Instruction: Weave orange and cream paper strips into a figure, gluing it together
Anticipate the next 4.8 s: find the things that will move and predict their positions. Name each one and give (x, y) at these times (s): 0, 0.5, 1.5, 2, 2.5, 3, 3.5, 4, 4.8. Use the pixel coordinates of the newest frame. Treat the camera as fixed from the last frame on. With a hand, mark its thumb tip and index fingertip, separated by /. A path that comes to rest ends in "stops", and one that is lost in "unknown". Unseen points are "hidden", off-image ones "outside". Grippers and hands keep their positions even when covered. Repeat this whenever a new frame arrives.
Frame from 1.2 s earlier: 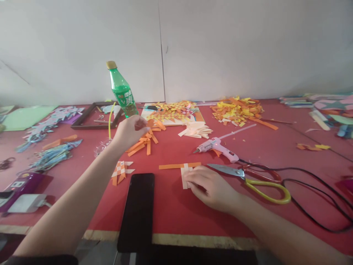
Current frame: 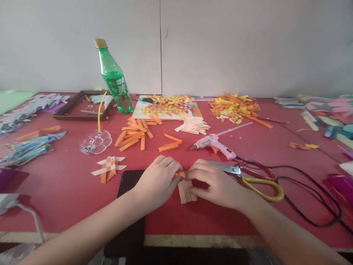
orange and cream paper weave: (184, 184) (184, 183) (188, 184) (187, 184) (186, 182) (185, 181) (185, 182) (184, 182) (182, 175)
left hand: (179, 176)/(179, 175) (181, 182)/(181, 173) (188, 181)/(189, 173) (181, 190)/(180, 190) (180, 190)/(183, 183) (176, 190)/(183, 181) (179, 190)/(182, 181) (177, 191)/(174, 195) (181, 192)/(181, 180)
right hand: (189, 188)/(186, 183) (190, 183)/(189, 184) (193, 175)/(189, 170) (189, 172)/(187, 175) (189, 173)/(189, 179) (192, 177)/(185, 180) (191, 177)/(187, 182) (192, 180)/(182, 181) (194, 170)/(195, 170)

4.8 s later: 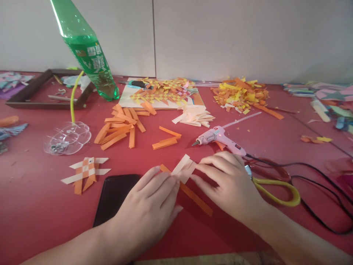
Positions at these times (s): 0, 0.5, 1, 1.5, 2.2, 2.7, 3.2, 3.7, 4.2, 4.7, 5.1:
left hand: (180, 204)/(181, 185) (180, 204)/(182, 188) (177, 200)/(181, 194) (170, 197)/(184, 182) (174, 199)/(181, 197) (177, 198)/(187, 191) (176, 198)/(184, 194) (175, 197)/(183, 194) (177, 199)/(184, 192) (174, 199)/(179, 195) (172, 198)/(176, 199)
right hand: (196, 173)/(197, 172) (193, 172)/(192, 172) (187, 196)/(184, 189) (196, 189)/(187, 181) (204, 188)/(187, 184) (207, 187)/(190, 189) (206, 190)/(188, 190) (203, 190)/(187, 191) (207, 188)/(189, 187) (201, 190)/(182, 188) (199, 188)/(181, 186)

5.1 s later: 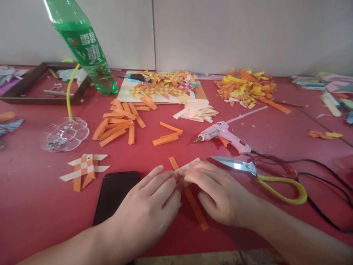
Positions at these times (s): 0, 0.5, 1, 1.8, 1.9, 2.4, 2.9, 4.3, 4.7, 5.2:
folded orange paper strip: (172, 127) (172, 127) (177, 127) (196, 191) (198, 190) (194, 189) stops
left hand: (173, 196)/(178, 196) (176, 197)/(182, 192) (177, 199)/(182, 187) (176, 197)/(185, 187) (176, 197)/(184, 187) (177, 198)/(183, 187) (178, 198)/(183, 189) (177, 199)/(185, 190) (176, 198)/(186, 186) (177, 199)/(187, 184)
right hand: (201, 186)/(183, 184) (191, 171)/(181, 173) (184, 137)/(176, 139) (215, 196)/(195, 189) (207, 186)/(195, 186) (200, 184)/(188, 176) (199, 184)/(188, 176) (198, 181)/(188, 177) stops

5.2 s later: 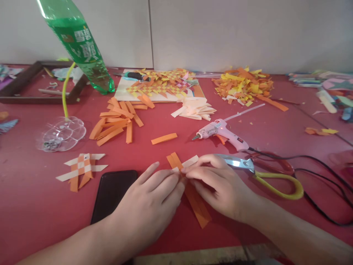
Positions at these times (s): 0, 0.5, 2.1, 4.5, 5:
pink hot glue gun: (220, 128) (220, 128) (222, 157) (215, 132) (215, 132)
left hand: (176, 197)/(186, 182) (175, 195)/(184, 184) (174, 194)/(184, 180) (174, 194)/(183, 182) (173, 194)/(174, 189)
right hand: (197, 179)/(187, 176) (200, 175)/(188, 172) (226, 162)/(234, 165) (216, 137)/(225, 139) (182, 178)/(172, 163)

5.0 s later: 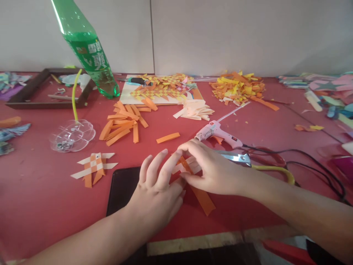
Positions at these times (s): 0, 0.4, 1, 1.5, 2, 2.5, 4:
left hand: (179, 186)/(180, 183) (179, 186)/(179, 183) (178, 187)/(182, 182) (182, 186)/(189, 173) (183, 186)/(188, 175) (182, 187)/(188, 174) (181, 186)/(185, 177)
right hand: (187, 171)/(178, 158) (187, 172)/(174, 144) (187, 171)/(172, 144) (192, 159)/(185, 143) (194, 158)/(189, 143) (192, 162)/(189, 143) (191, 166)/(189, 142)

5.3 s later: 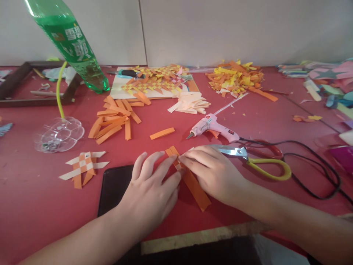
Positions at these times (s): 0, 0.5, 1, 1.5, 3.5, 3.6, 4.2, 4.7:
pink hot glue gun: (210, 124) (210, 124) (210, 124) (210, 124) (237, 151) (238, 153) (223, 154) (222, 155)
left hand: (175, 183)/(181, 172) (175, 183)/(180, 174) (176, 183)/(182, 172) (176, 183)/(183, 171) (172, 182)/(182, 173) (173, 181)/(183, 174) (172, 178)/(184, 164) (174, 179)/(183, 165)
right hand: (191, 165)/(180, 162) (190, 166)/(180, 163) (189, 166)/(179, 161) (190, 167)/(179, 162) (236, 158)/(228, 160) (234, 157)/(233, 161) (230, 158)/(235, 160) (230, 156)/(237, 158)

